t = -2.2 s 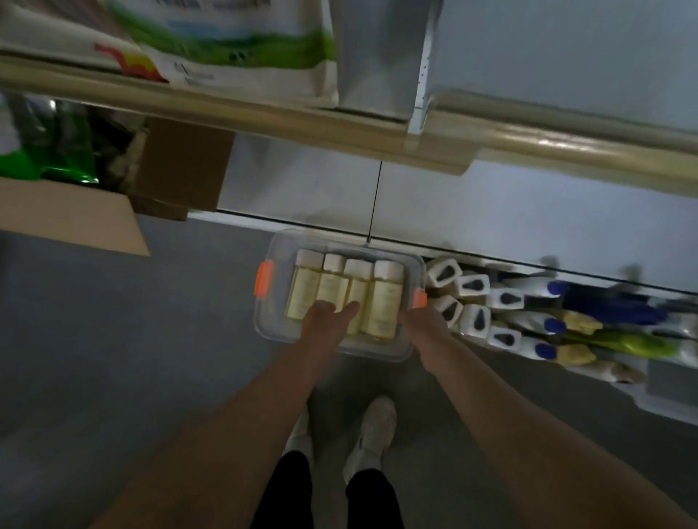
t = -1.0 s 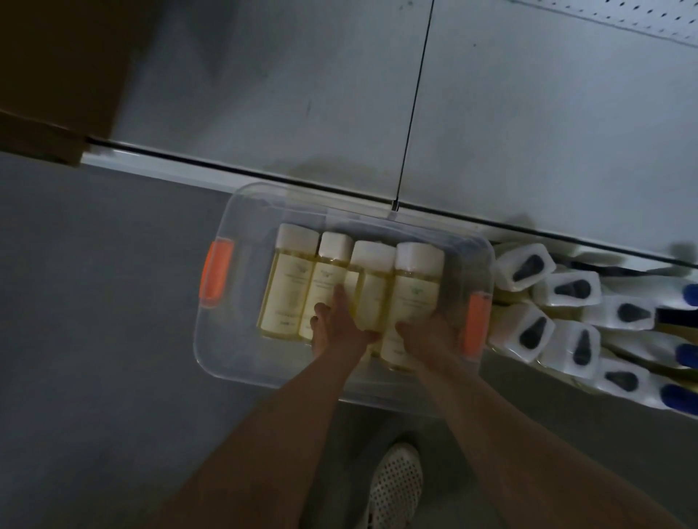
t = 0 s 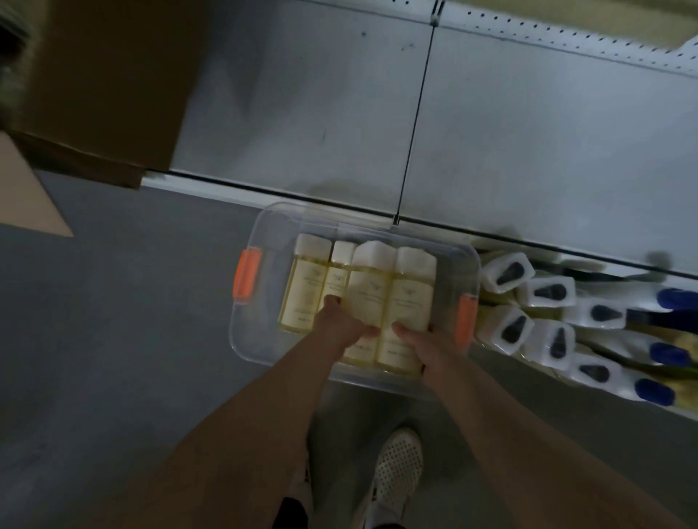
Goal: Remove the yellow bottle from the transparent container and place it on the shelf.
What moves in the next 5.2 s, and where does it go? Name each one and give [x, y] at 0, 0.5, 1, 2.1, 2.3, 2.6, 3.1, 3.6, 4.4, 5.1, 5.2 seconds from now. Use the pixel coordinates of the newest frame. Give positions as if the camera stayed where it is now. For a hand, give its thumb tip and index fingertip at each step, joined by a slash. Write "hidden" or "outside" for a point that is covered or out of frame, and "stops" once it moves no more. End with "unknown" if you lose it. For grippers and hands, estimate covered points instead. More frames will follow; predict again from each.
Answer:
yellow bottle with white cap: [366, 302] [379, 371] hidden hidden hidden hidden hidden hidden hidden hidden hidden
yellow bottle with white cap: [408, 310] [470, 364] hidden hidden hidden hidden hidden hidden hidden hidden hidden
left hand: [382, 329]/[340, 302] [426, 413]/[346, 352] unknown
right hand: [385, 321]/[401, 320] [437, 410]/[450, 367] unknown

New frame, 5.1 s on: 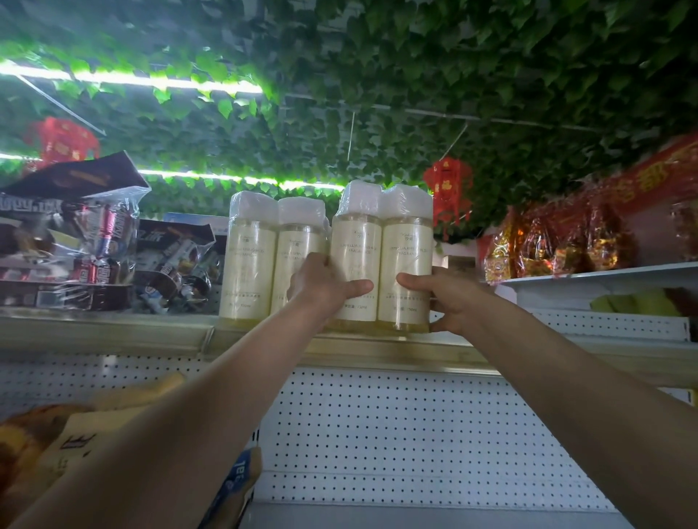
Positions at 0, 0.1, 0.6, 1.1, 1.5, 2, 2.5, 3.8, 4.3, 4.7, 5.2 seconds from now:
yellow bottle with white cap: [356, 257] [354, 257] [356, 255] [355, 256] [354, 260] [355, 263] [351, 266] [347, 275] [347, 275] [347, 275] hidden
yellow bottle with white cap: [406, 259] [406, 259] [406, 258] [400, 260] [398, 261] [398, 268] [392, 269] [390, 276] [390, 276] [390, 276] hidden
left hand: [375, 282]/[329, 263] [374, 283]/[328, 265] [367, 304]/[331, 264] [362, 298]/[331, 270] [362, 295]/[333, 272] [363, 307]/[336, 287] [357, 308]/[332, 283] [346, 295]/[312, 281] [214, 385]/[205, 399] outside outside
right hand: [391, 282]/[403, 274] [393, 283]/[402, 274] [400, 289]/[404, 272] [394, 289]/[400, 276] [393, 290]/[397, 279] [392, 296]/[398, 285] [385, 296]/[390, 286] [366, 282]/[400, 281] [265, 395]/[305, 389] outside outside

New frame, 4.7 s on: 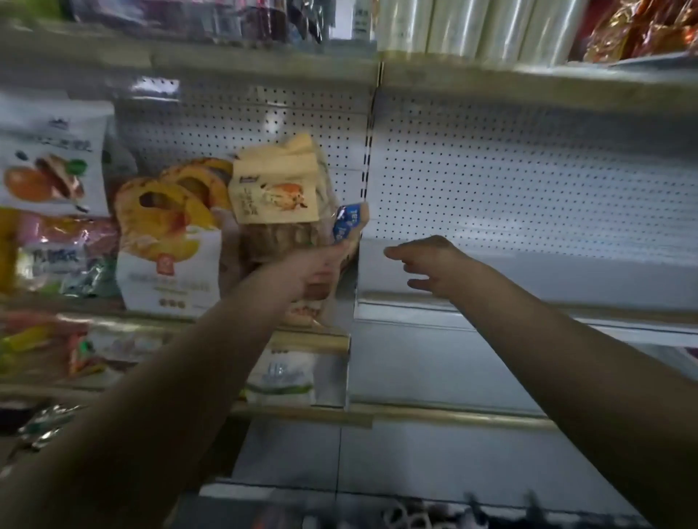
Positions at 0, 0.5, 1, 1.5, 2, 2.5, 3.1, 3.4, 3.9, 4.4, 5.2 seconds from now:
yellow bottle with white cap: hidden outside outside outside outside outside outside outside outside [280, 493] [348, 352]
yellow bottle with white cap: hidden outside outside outside outside outside outside outside [315, 528] [318, 483] [395, 347]
left hand: [347, 247]/[344, 262] [325, 358]/[313, 374] [315, 454]/[308, 476] [301, 519]/outside outside outside outside outside outside [298, 516]/[289, 520] [365, 371]/[353, 362]
right hand: [380, 251]/[396, 253] [344, 361]/[356, 363] [352, 461]/[356, 467] [328, 511]/[344, 513] outside outside outside outside outside [316, 502]/[316, 497] [387, 365]/[396, 357]

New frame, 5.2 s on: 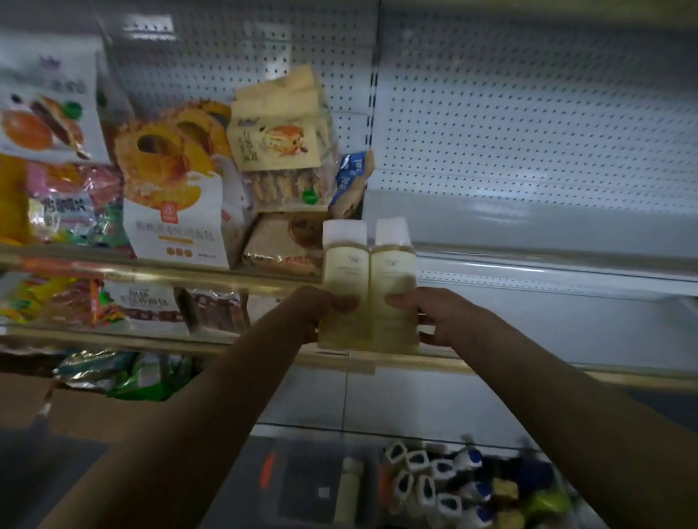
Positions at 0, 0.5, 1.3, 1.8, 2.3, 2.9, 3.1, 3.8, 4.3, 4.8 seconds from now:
yellow bottle with white cap: [345, 285] [411, 152] outside outside outside outside outside outside outside outside
yellow bottle with white cap: [394, 286] [478, 157] outside outside outside outside outside outside outside outside
left hand: [362, 305]/[352, 299] [425, 189]/[419, 176] outside outside outside outside outside outside outside outside
right hand: [384, 301]/[394, 295] [458, 186]/[464, 181] outside outside outside outside outside outside outside outside

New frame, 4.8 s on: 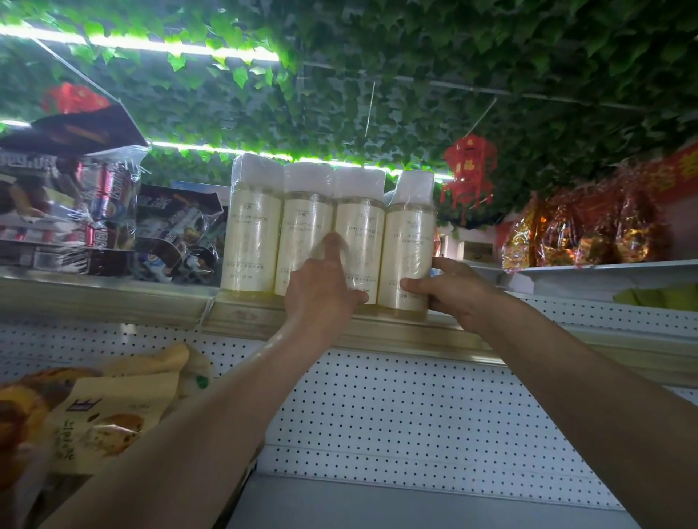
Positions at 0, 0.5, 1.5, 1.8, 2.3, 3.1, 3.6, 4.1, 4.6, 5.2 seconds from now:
left hand: [363, 291]/[338, 248] [364, 291]/[318, 240] outside outside outside outside outside outside outside outside
right hand: [399, 288]/[408, 265] [396, 284]/[410, 279] outside/[291, 510] outside outside outside outside outside outside outside

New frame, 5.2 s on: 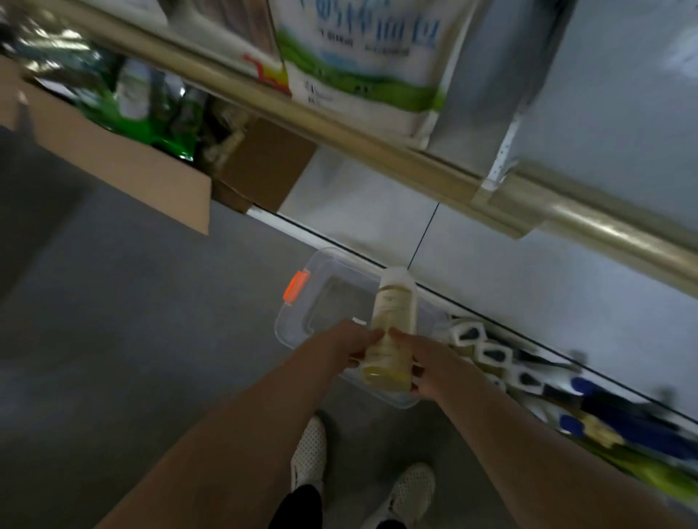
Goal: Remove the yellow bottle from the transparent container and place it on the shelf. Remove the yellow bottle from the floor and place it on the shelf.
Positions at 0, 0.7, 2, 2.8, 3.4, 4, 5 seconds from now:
yellow bottle with white cap: [392, 329] [613, 450] hidden hidden hidden hidden hidden
left hand: [383, 333]/[375, 340] [541, 456]/[466, 383] unknown
right hand: [383, 330]/[393, 341] [601, 462]/[545, 409] unknown

